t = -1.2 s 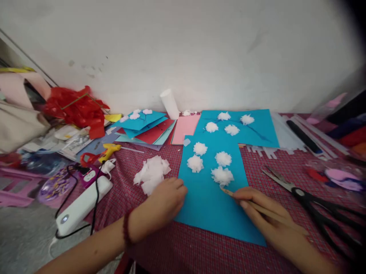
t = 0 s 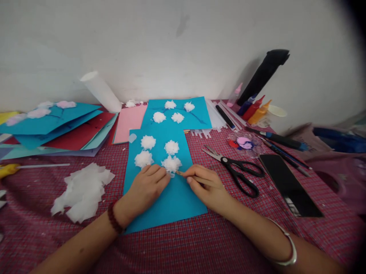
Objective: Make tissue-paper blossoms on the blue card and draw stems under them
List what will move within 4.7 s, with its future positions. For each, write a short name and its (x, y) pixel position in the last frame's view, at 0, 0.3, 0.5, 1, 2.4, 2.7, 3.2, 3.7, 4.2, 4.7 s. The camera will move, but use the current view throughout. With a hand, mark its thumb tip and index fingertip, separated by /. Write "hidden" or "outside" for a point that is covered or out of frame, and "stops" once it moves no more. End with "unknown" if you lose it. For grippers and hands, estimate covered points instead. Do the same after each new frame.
wooden stick tool: (199, 180) (203, 184) (201, 184) (197, 185) (196, 198) (200, 170) (194, 164) (196, 164) (202, 171) (213, 184)
left hand: (167, 181)/(170, 178) (169, 182)/(170, 180) (169, 182)/(171, 179) (169, 181)/(167, 182) (165, 181)/(164, 184) (162, 175)/(164, 165) (169, 183)/(173, 166) (148, 166)/(149, 149) (115, 172)/(113, 163) (131, 194)/(130, 191)
right hand: (190, 178)/(183, 180) (192, 182)/(188, 187) (189, 182)/(184, 187) (187, 183)/(180, 186) (189, 195)/(180, 193) (196, 173)/(190, 171) (194, 171)/(186, 164) (195, 167)/(187, 164) (208, 173)/(195, 165) (200, 215)/(189, 208)

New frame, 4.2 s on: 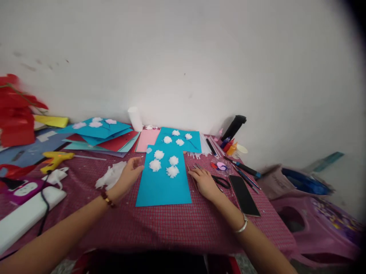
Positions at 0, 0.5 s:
wooden stick tool: (192, 176) (197, 182)
left hand: (145, 165)/(142, 161) (154, 176)/(152, 176)
right hand: (196, 178)/(188, 173) (188, 201)/(181, 196)

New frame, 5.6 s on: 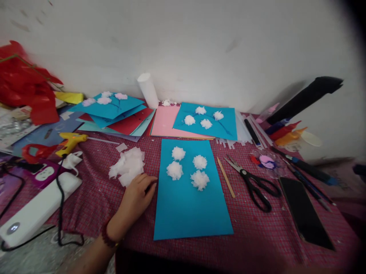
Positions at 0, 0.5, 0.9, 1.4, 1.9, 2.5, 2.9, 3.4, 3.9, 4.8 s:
blue card with four white tissue blossoms: (190, 184) (190, 184) (189, 194) (195, 189) (194, 176) (190, 172) (195, 176) stops
left hand: (154, 184)/(158, 182) (157, 186)/(155, 174) (163, 184)/(164, 178) (171, 183)/(173, 183) (177, 193)/(184, 183) (171, 197)/(183, 187) (175, 183)/(179, 178) (177, 184)/(177, 189) (177, 187)/(179, 189) (174, 177)/(174, 182)

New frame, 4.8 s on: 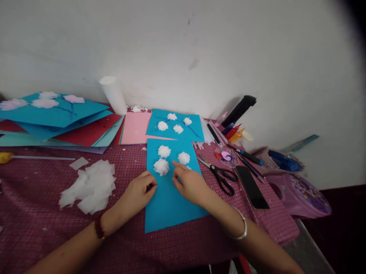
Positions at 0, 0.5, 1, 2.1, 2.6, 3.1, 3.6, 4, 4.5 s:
left hand: (154, 186)/(155, 190) (154, 185)/(156, 191) (150, 194)/(156, 195) (150, 199)/(154, 200) (149, 199)/(152, 202) (152, 197)/(152, 202) (169, 218)/(174, 203) (172, 224)/(182, 211) (178, 226)/(175, 224)
right hand: (175, 179)/(174, 181) (179, 170)/(169, 166) (161, 177)/(151, 170) (179, 177)/(169, 169) (175, 192)/(165, 182) (185, 227)/(171, 219) (201, 192)/(195, 185) (202, 178)/(196, 178) (183, 166)/(175, 160)

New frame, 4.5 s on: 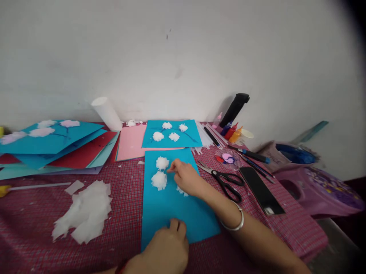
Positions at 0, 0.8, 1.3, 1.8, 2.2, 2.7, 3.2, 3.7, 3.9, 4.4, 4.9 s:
left hand: (182, 246)/(179, 244) (191, 246)/(185, 233) (190, 244)/(188, 229) (191, 244)/(187, 230) (194, 243)/(186, 229) (197, 243)/(187, 228) (198, 245)/(187, 229) (197, 245)/(186, 229) (198, 246)/(187, 230) (198, 246)/(188, 230) (194, 242)/(189, 234)
right hand: (180, 176)/(171, 171) (190, 184)/(180, 182) (189, 181)/(179, 178) (188, 182)/(179, 178) (181, 183)/(170, 177) (178, 182)/(167, 179) (186, 189)/(175, 187) (183, 196)/(171, 194) (186, 206)/(172, 202) (189, 190)/(178, 185) (184, 203)/(169, 198)

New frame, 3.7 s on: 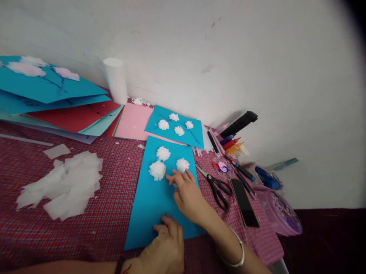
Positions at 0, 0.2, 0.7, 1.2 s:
right hand: (180, 192)/(169, 187) (181, 202)/(169, 195) (187, 187)/(177, 179) (180, 199)/(166, 190)

